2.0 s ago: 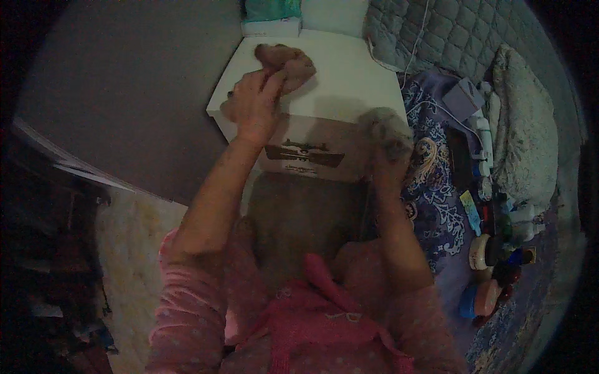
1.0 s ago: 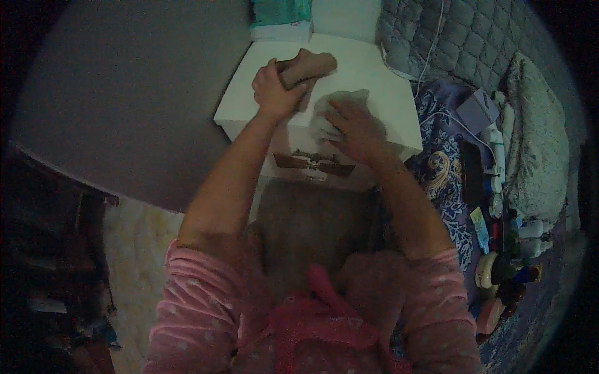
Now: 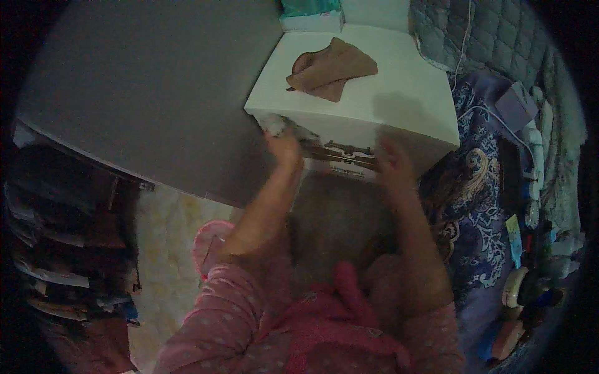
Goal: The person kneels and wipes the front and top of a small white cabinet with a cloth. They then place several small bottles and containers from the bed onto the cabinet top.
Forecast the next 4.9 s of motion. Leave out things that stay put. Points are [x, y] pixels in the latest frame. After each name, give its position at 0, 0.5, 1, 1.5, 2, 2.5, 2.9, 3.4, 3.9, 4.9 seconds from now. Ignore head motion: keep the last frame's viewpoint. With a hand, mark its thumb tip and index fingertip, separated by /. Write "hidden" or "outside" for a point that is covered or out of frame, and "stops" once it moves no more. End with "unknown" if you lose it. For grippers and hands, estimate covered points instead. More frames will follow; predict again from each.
light grey cleaning cloth: [284, 128] [332, 138] [292, 131] [332, 132] [288, 125] [380, 143] [424, 150] [350, 135] [285, 126] [290, 144]
left hand: [289, 126]/[273, 121] [330, 128]/[321, 123] [284, 122]/[289, 118] [327, 121]/[329, 122] [284, 119]/[280, 122] [384, 141]/[380, 139] [427, 157]/[426, 152] [362, 131]/[370, 133] [287, 127]/[275, 126] [301, 150]/[293, 145]
right hand: [377, 155]/[380, 142] [394, 147]/[397, 137] [393, 145]/[396, 134] [400, 148]/[403, 137] [399, 146]/[404, 135] [412, 143]/[411, 139] [442, 152]/[435, 145] [372, 155]/[385, 137] [380, 144]/[386, 133] [365, 157]/[365, 147]

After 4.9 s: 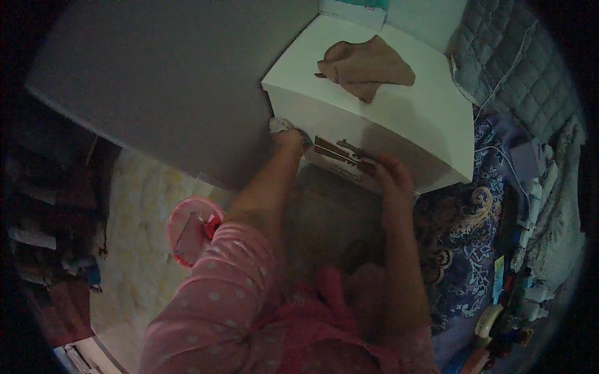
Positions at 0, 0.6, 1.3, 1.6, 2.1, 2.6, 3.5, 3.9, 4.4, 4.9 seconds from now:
light grey cleaning cloth: [288, 130] [311, 137] [326, 155] [358, 174] [429, 175] [393, 183] [400, 188] [403, 170] [388, 177] [337, 151]
left hand: [299, 139]/[291, 132] [319, 138]/[312, 136] [329, 177]/[328, 164] [369, 178]/[367, 171] [337, 131]/[348, 146] [340, 138]/[349, 147] [336, 132]/[350, 139] [327, 132]/[342, 138] [314, 125]/[328, 130] [303, 122]/[316, 126]
right hand: [378, 169]/[379, 158] [390, 160]/[388, 152] [393, 164]/[394, 153] [392, 164]/[401, 154] [425, 174]/[436, 177] [401, 172]/[394, 169] [420, 179]/[410, 174] [424, 165]/[429, 167] [407, 171]/[407, 172] [332, 146]/[328, 144]

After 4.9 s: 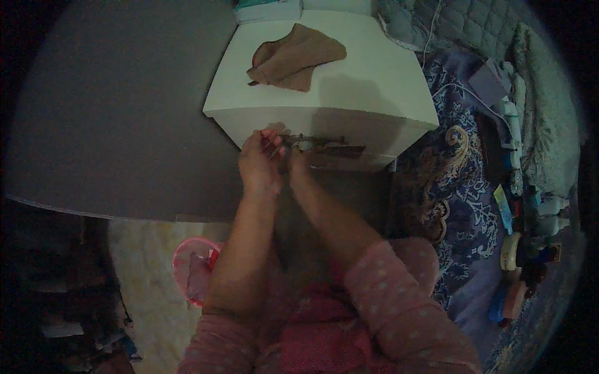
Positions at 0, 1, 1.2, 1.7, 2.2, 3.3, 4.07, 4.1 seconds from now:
light grey cleaning cloth: [301, 148] [364, 159] [371, 156] [355, 172] [364, 168] [331, 172] [359, 174] [359, 174]
left hand: [253, 133]/[266, 132] [292, 123]/[295, 122] [314, 124]/[310, 116] [352, 122]/[365, 83] [354, 118]/[364, 74] stops
right hand: [294, 145]/[291, 144] [373, 145]/[369, 145] [385, 141]/[380, 141] [364, 159]/[361, 160] [366, 162]/[365, 161] [338, 157]/[337, 154] [359, 159]/[358, 157] [361, 158]/[361, 157]

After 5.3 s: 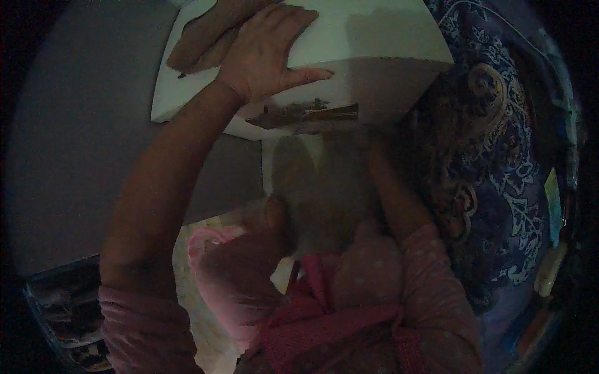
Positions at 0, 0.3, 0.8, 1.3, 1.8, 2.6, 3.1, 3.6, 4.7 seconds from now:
light grey cleaning cloth: [365, 137] [294, 138] [337, 126] [392, 114] [318, 90] [244, 103] [249, 96] [243, 120] [262, 146]
left hand: [323, 74]/[320, 17] [328, 72]/[322, 7] [310, 89]/[300, 38] [339, 213]/[331, 188] [308, 188]/[294, 171] [229, 102]/[223, 110] [250, 90]/[227, 103] [219, 112]/[232, 98] [256, 137]/[260, 126]
right hand: [368, 120]/[371, 118] [314, 126]/[320, 121] [291, 120]/[296, 114] [389, 117]/[400, 104] [321, 111]/[301, 92] [335, 37]/[322, 10] [328, 31]/[322, 8] [330, 33]/[325, 8] [333, 37]/[319, 15]

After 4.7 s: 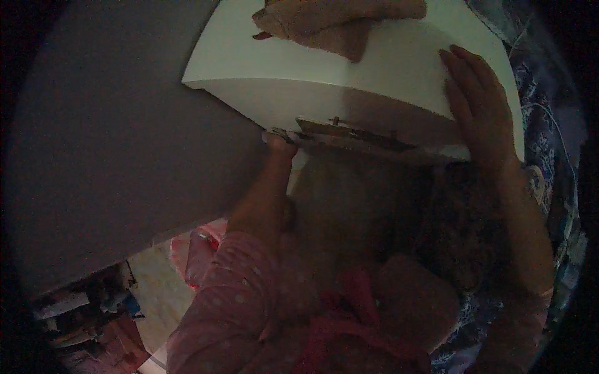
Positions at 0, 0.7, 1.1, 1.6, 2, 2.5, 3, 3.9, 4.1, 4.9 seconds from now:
light grey cleaning cloth: [280, 137] [300, 108] [326, 100] [444, 157] [317, 104] [304, 98] [445, 149] [392, 161] [389, 167] [379, 193]
left hand: [277, 125]/[283, 114] [279, 88]/[292, 85] [309, 88]/[301, 83] [454, 139]/[446, 123] [276, 97]/[280, 81] [263, 87]/[271, 71] [440, 141]/[442, 125] [355, 105]/[369, 111] [446, 155]/[458, 167] [369, 198]/[367, 194]
right hand: [451, 86]/[446, 57] [449, 78]/[450, 53] [441, 76]/[444, 51] [441, 79]/[443, 54] [438, 77]/[442, 51] [451, 74]/[454, 51] [481, 95]/[480, 70] [473, 87]/[467, 66] [479, 82]/[479, 63] [487, 85]/[494, 65]

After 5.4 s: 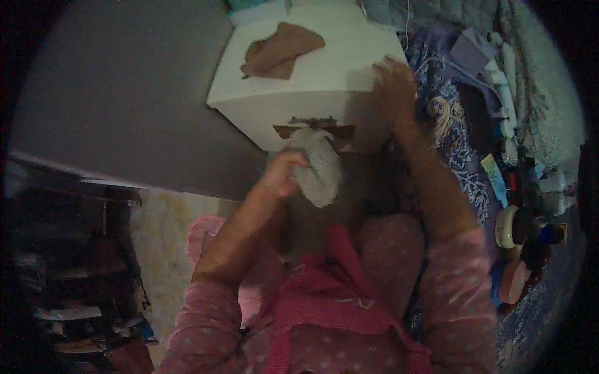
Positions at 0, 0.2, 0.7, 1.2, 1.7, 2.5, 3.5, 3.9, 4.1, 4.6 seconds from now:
light grey cleaning cloth: [316, 165] [274, 162] [323, 165] [313, 167] [406, 115] [391, 119] [370, 129] [372, 136] [372, 119] [371, 138]
left hand: [306, 158]/[318, 148] [245, 164]/[264, 141] [263, 198]/[280, 185] [293, 146]/[309, 146] [285, 134]/[296, 138] [287, 135]/[294, 138] [290, 140]/[296, 142] [289, 138]/[295, 140] [289, 138]/[296, 140] [295, 135]/[302, 138]
right hand: [378, 79]/[380, 64] [323, 179]/[316, 175] [369, 127]/[344, 118] [305, 175]/[310, 139] [405, 107]/[415, 106] [407, 105]/[408, 101] [377, 120]/[383, 116] [374, 122]/[376, 120] [370, 111]/[374, 106] [368, 125]/[371, 118]

